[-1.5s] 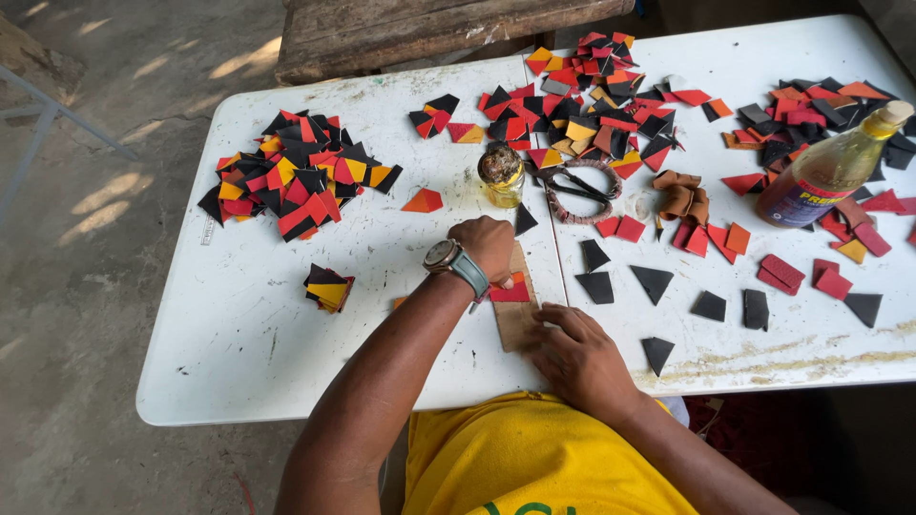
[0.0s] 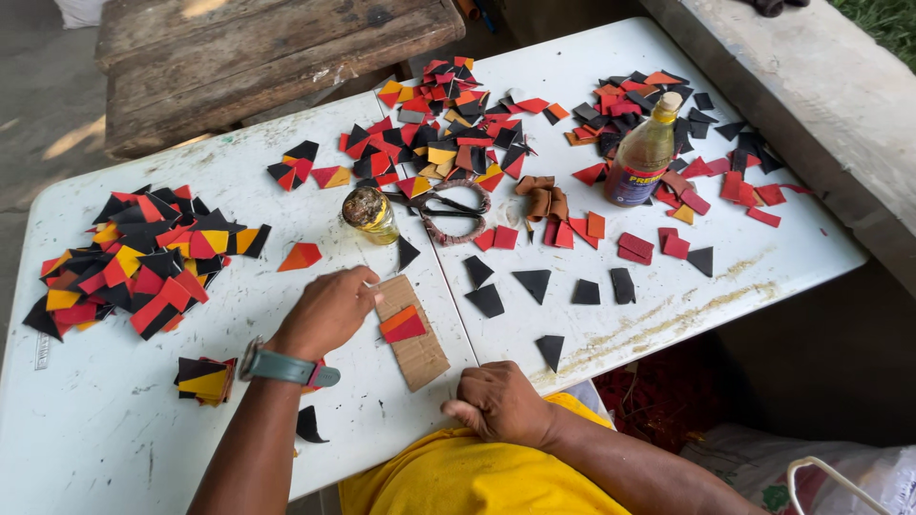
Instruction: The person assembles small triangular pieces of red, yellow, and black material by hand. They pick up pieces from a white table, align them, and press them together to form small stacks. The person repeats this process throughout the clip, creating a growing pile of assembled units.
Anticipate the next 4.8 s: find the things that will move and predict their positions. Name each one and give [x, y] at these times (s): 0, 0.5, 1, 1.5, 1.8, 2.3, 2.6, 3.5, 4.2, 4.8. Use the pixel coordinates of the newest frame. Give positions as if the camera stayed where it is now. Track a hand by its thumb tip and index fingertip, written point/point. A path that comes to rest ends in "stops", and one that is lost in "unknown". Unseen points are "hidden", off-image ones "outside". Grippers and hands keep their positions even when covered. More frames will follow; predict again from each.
black triangular piece: [406, 253] [406, 253] [406, 253] [406, 253] [406, 253] [406, 253] [390, 257] [408, 291] [408, 314] [408, 319]
left hand: [378, 295]/[369, 285] [408, 437]/[394, 418] [432, 438]/[427, 426] [428, 437]/[421, 425] [430, 438]/[424, 427] [430, 444]/[424, 429] [401, 379]/[396, 372] [391, 336]/[381, 324] stops
right hand: [441, 409]/[467, 407] [436, 400]/[458, 403] [447, 384]/[432, 372] [450, 391]/[427, 359] [436, 400]/[423, 377] [439, 333]/[446, 318] [398, 260]/[414, 249] [430, 288]/[417, 274] [423, 310]/[426, 308] [418, 336]/[422, 310]

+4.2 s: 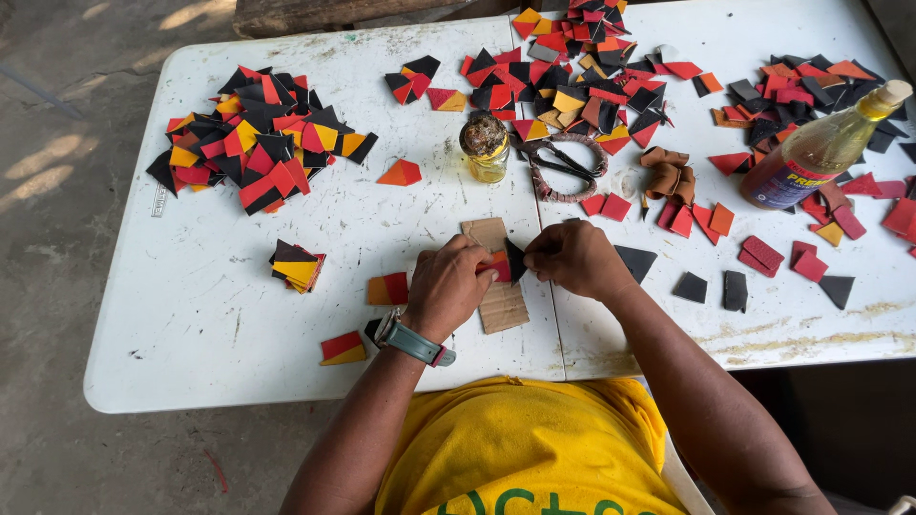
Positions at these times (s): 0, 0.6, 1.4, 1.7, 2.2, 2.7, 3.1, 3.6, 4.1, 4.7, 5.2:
left hand: [493, 276]/[487, 261] [494, 276]/[486, 261] [464, 251]/[489, 255] [485, 282]/[488, 253] [489, 284]/[486, 258] [488, 287]/[488, 268] [491, 262]/[489, 246] [497, 278]/[486, 252] [496, 281]/[489, 255] [492, 261]/[485, 254] [500, 260]/[494, 254]
right hand: [531, 260]/[533, 258] [520, 284]/[529, 259] [541, 342]/[512, 298] [520, 337]/[513, 305] [521, 337]/[512, 305] [520, 339]/[511, 307] [523, 344]/[517, 313] [522, 279]/[525, 242] [529, 265]/[519, 254] [539, 247]/[529, 239] [524, 342]/[511, 319]

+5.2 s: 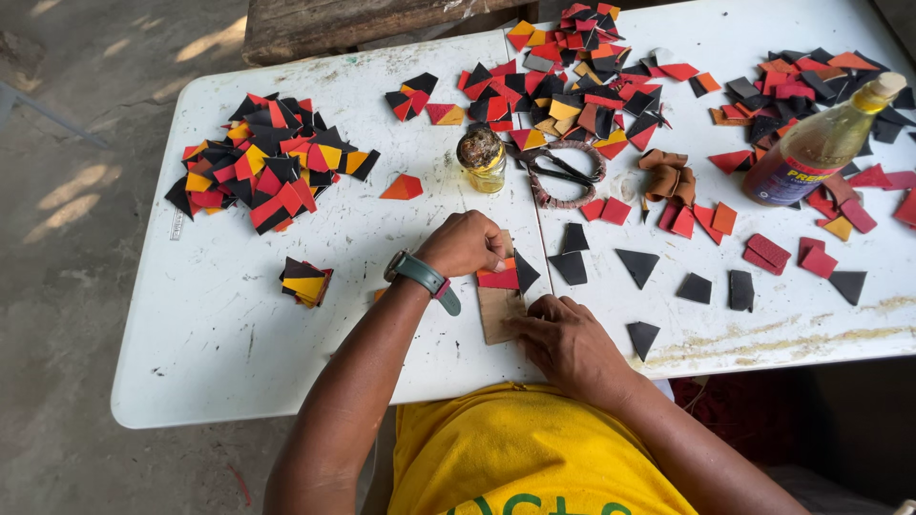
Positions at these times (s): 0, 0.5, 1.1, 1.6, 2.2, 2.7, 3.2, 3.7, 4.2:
red and orange piece: [498, 275] [495, 280] [500, 281] [503, 279] [512, 281] [519, 281] [523, 294] [523, 300] [506, 297]
black triangular piece: [525, 272] [522, 277] [523, 279] [535, 279] [553, 280] [556, 281] [556, 300] [545, 300] [540, 299]
left hand: [499, 268]/[493, 262] [496, 277]/[489, 266] [495, 275]/[479, 260] [504, 282]/[497, 271] [533, 298]/[526, 272] [541, 291]/[536, 269] [538, 292]/[537, 275] [525, 284]/[528, 281] [530, 276]/[529, 271]
right hand: [524, 347]/[511, 326] [527, 343]/[512, 326] [530, 348]/[513, 327] [579, 292]/[577, 266] [561, 299]/[551, 277] [551, 294]/[555, 288] [561, 290]/[553, 277] [554, 282]/[545, 278] [545, 277]/[544, 276]

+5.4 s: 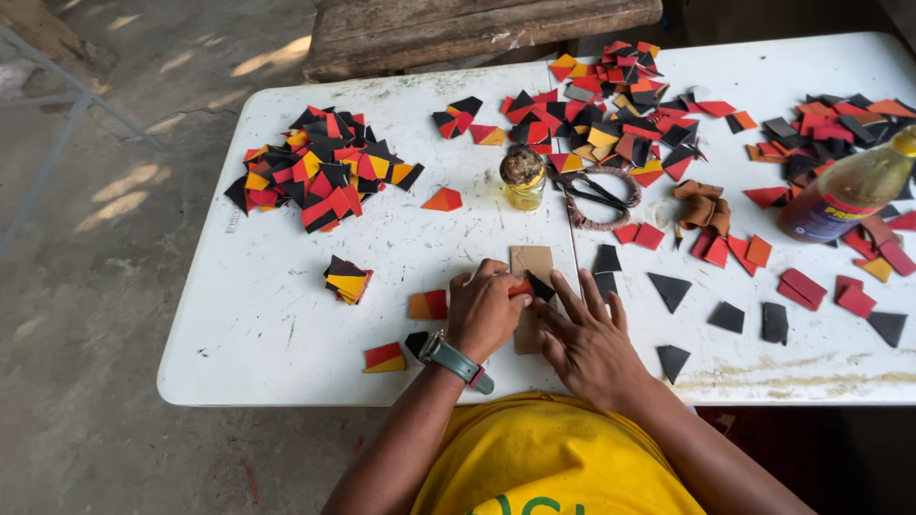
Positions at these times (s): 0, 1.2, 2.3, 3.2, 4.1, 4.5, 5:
black triangular piece: [541, 288] [542, 281] [539, 283] [538, 276] [534, 283] [538, 279] [558, 296]
left hand: [525, 299]/[518, 285] [526, 304]/[513, 281] [523, 303]/[512, 281] [521, 304]/[513, 282] [521, 304]/[511, 277] [524, 295]/[514, 274] [546, 295]/[534, 288]
right hand: [543, 333]/[535, 297] [541, 332]/[535, 291] [539, 333]/[532, 286] [536, 320]/[531, 275] [551, 319]/[542, 277] [544, 336]/[554, 318] [544, 312]/[556, 269]

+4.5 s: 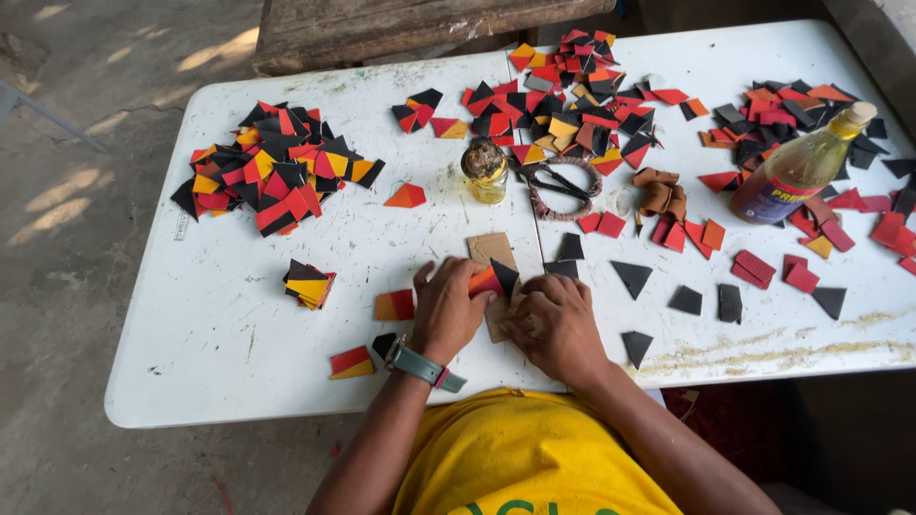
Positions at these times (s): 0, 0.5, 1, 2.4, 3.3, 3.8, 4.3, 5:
red and orange piece: [484, 282] [489, 290] [485, 285] [262, 202] [262, 202] [262, 202] [269, 198] [331, 216]
black triangular piece: [504, 278] [523, 293] [506, 278] [268, 224] [268, 224] [268, 224] [306, 223] [356, 221]
red and amber piece: [394, 305] [394, 305] [394, 305] [414, 319] [438, 295] [442, 291] [429, 299] [430, 299]
left hand: [491, 294]/[480, 273] [511, 293]/[500, 287] [480, 283]/[478, 270] [409, 298]/[410, 282] [428, 304]/[429, 290] [429, 298]/[429, 289] [278, 195]/[248, 191] [321, 216]/[326, 205]
right hand: [512, 333]/[521, 315] [510, 310]/[521, 266] [534, 308]/[530, 268] [428, 335]/[429, 298] [441, 312]/[443, 283] [436, 305]/[438, 282] [440, 305]/[434, 269] [464, 294]/[461, 270]

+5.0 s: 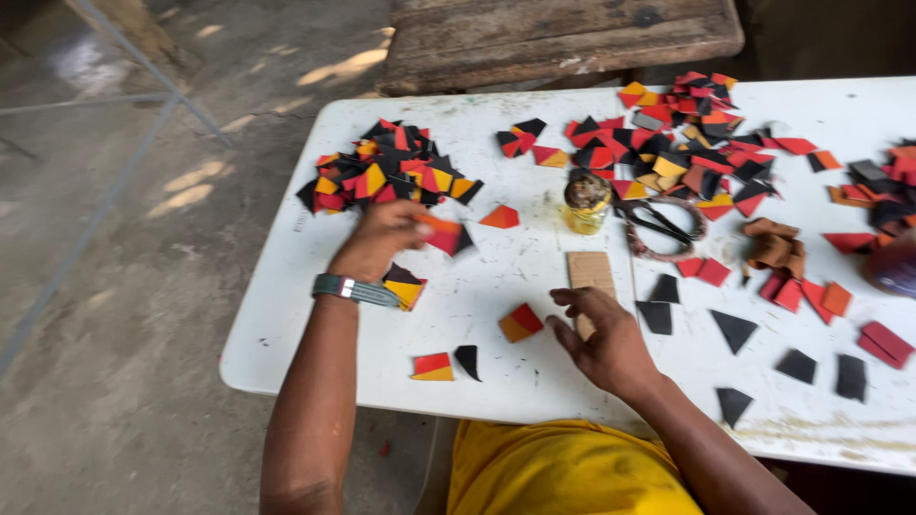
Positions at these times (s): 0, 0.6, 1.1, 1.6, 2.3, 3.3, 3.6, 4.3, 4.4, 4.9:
red and orange piece: [441, 233] [596, 314] [588, 317] [590, 320] [593, 321] [429, 207] [387, 178] stops
black triangular piece: [462, 240] [606, 341] [599, 346] [602, 347] [597, 351] hidden hidden hidden hidden hidden
brown cardboard strip: [594, 296] [594, 296] [594, 296] [594, 296] [593, 317] [600, 314] [586, 315] [612, 307] stops
red and amber piece: [520, 323] [520, 323] [520, 323] [520, 323] [520, 323] [520, 323] [520, 331] [545, 334] [543, 336] [528, 331]
left hand: [427, 230]/[432, 220] [587, 342]/[588, 303] [583, 343]/[582, 297] [586, 347]/[583, 304] [595, 339]/[591, 305] [424, 253]/[412, 240] [521, 335]/[517, 316] [532, 335]/[535, 327] [535, 339]/[538, 333] [522, 325]/[512, 312]
right hand: [558, 325]/[557, 301] [612, 327]/[600, 317] [601, 327]/[589, 321] [604, 329]/[588, 316] [617, 334]/[630, 330] [617, 330]/[627, 339] [576, 358]/[578, 320] [546, 347]/[541, 297] [545, 350]/[543, 291] [541, 347]/[532, 299]

